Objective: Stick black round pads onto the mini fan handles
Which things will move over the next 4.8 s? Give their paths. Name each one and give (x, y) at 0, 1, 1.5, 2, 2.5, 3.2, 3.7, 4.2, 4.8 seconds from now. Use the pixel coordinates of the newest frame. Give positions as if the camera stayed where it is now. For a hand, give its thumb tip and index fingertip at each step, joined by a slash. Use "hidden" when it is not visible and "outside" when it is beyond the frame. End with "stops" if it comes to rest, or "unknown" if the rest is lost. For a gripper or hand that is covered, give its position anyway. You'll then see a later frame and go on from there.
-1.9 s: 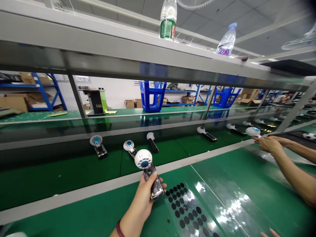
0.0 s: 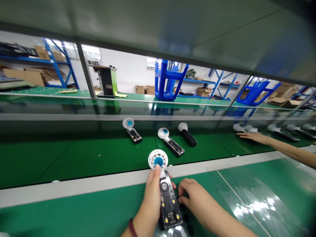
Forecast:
mini fan with white head and black handle: (165, 190) (167, 191) (168, 189) (169, 187) (173, 185) (163, 148) (155, 135) stops
mini fan with white head and black handle: (170, 142) (170, 142) (170, 142) (170, 142) (170, 142) (203, 139) (197, 164) (159, 182) (162, 184)
left hand: (157, 164)/(168, 174) (165, 168)/(168, 165) (165, 169)/(169, 167) (164, 168)/(168, 166) (163, 168)/(167, 167) (155, 133)/(150, 136) (162, 137)/(167, 138) (150, 156)/(162, 170) (154, 163)/(164, 173)
right hand: (185, 198)/(180, 199) (171, 187)/(173, 194) (172, 188)/(174, 195) (172, 188)/(173, 194) (167, 192)/(166, 165) (209, 144)/(211, 144) (199, 182)/(204, 176) (178, 194)/(171, 194) (184, 199)/(186, 202)

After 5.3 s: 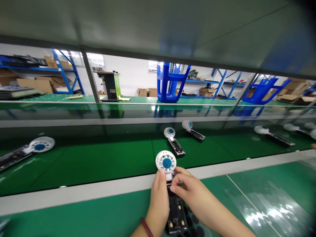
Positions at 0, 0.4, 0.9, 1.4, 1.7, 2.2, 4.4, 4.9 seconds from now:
mini fan with white head and black handle: (172, 192) (172, 191) (173, 190) (171, 190) (170, 190) (172, 190) (177, 141) (177, 141)
mini fan with white head and black handle: (25, 153) (25, 153) (25, 153) (25, 153) (25, 153) (25, 153) hidden (183, 209)
right hand: (173, 185)/(174, 192) (173, 187)/(175, 194) (173, 188)/(175, 194) (176, 188)/(175, 195) (174, 189)/(173, 196) (171, 187)/(169, 172) unknown

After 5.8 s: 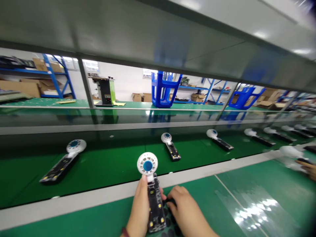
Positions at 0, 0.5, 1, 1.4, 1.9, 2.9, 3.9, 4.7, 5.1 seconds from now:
mini fan with white head and black handle: (153, 192) (152, 191) (152, 191) (152, 191) (151, 190) (151, 190) (152, 193) (164, 149) (173, 148)
mini fan with white head and black handle: (64, 161) (64, 161) (64, 161) (64, 161) (64, 161) (64, 161) (64, 161) (64, 161) (148, 150)
black round pad: (167, 200) (161, 199) (164, 203) (154, 189) (153, 190) (152, 191) (153, 190) hidden hidden
right hand: (167, 199)/(164, 202) (180, 187)/(179, 181) (168, 205)/(167, 209) (156, 188)/(156, 194) (156, 191)/(156, 196) (156, 191)/(155, 197) (154, 186)/(149, 177) (164, 146)/(165, 144) (168, 199)/(161, 194)

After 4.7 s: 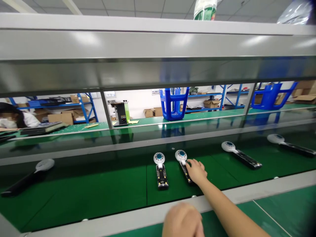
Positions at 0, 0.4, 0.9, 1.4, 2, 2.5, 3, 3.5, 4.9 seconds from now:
mini fan with white head and black handle: (185, 166) (255, 153) stops
mini fan with white head and black handle: (161, 170) (169, 168) (166, 199) (170, 201) (179, 205) stops
black round pad: hidden hidden (193, 233) (195, 236) (186, 201) (182, 206) stops
left hand: (191, 202)/(195, 207) (171, 169)/(171, 172) (179, 202)/(174, 205) (183, 207)/(175, 206) (174, 206)/(177, 205) (175, 207)/(177, 205) (176, 208)/(177, 204) (175, 207)/(176, 205) (175, 208)/(175, 206)
right hand: (185, 162)/(186, 160) (201, 231)/(191, 223) outside/(192, 236) outside (190, 202)/(188, 200) (185, 202)/(185, 210) stops

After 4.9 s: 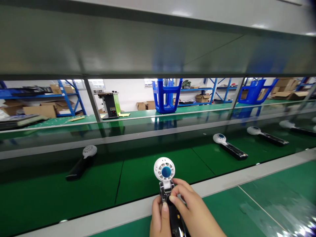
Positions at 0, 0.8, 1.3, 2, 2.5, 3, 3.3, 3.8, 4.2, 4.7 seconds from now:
mini fan with white head and black handle: (169, 197) (169, 199) (171, 199) (174, 165) (175, 157) (183, 158) stops
mini fan with white head and black handle: (82, 163) (82, 163) (82, 163) (107, 158) (124, 156) (152, 207) (155, 205) (154, 204) (163, 210) (164, 209)
black round pad: hidden hidden hidden hidden hidden hidden hidden (180, 228) (169, 204) (167, 206)
right hand: (174, 195)/(173, 203) (173, 198)/(171, 202) (171, 198)/(169, 179) (173, 156)/(172, 155) (178, 165)/(176, 161) (184, 225)/(179, 226) (185, 226)/(179, 226) (183, 229)/(184, 232) (172, 197)/(175, 205) (170, 202)/(173, 212)

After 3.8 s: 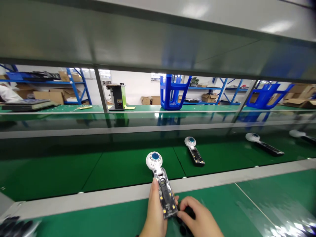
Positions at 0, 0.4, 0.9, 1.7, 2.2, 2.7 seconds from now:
mini fan with white head and black handle: (162, 184) (172, 187) (173, 185) (171, 181) (169, 181) (173, 181)
black round pad: (178, 209) (172, 188) (170, 190) (168, 188) (167, 189) (169, 192)
left hand: (156, 179)/(166, 186) (165, 182)/(172, 179) (166, 183)/(170, 179) (164, 182)/(168, 177) (164, 181)/(167, 177) (163, 185)/(166, 179)
right hand: (181, 211)/(182, 213) (175, 183)/(177, 189) (173, 187)/(175, 195) (172, 187)/(172, 195) (171, 189)/(170, 188) (171, 188)/(168, 174)

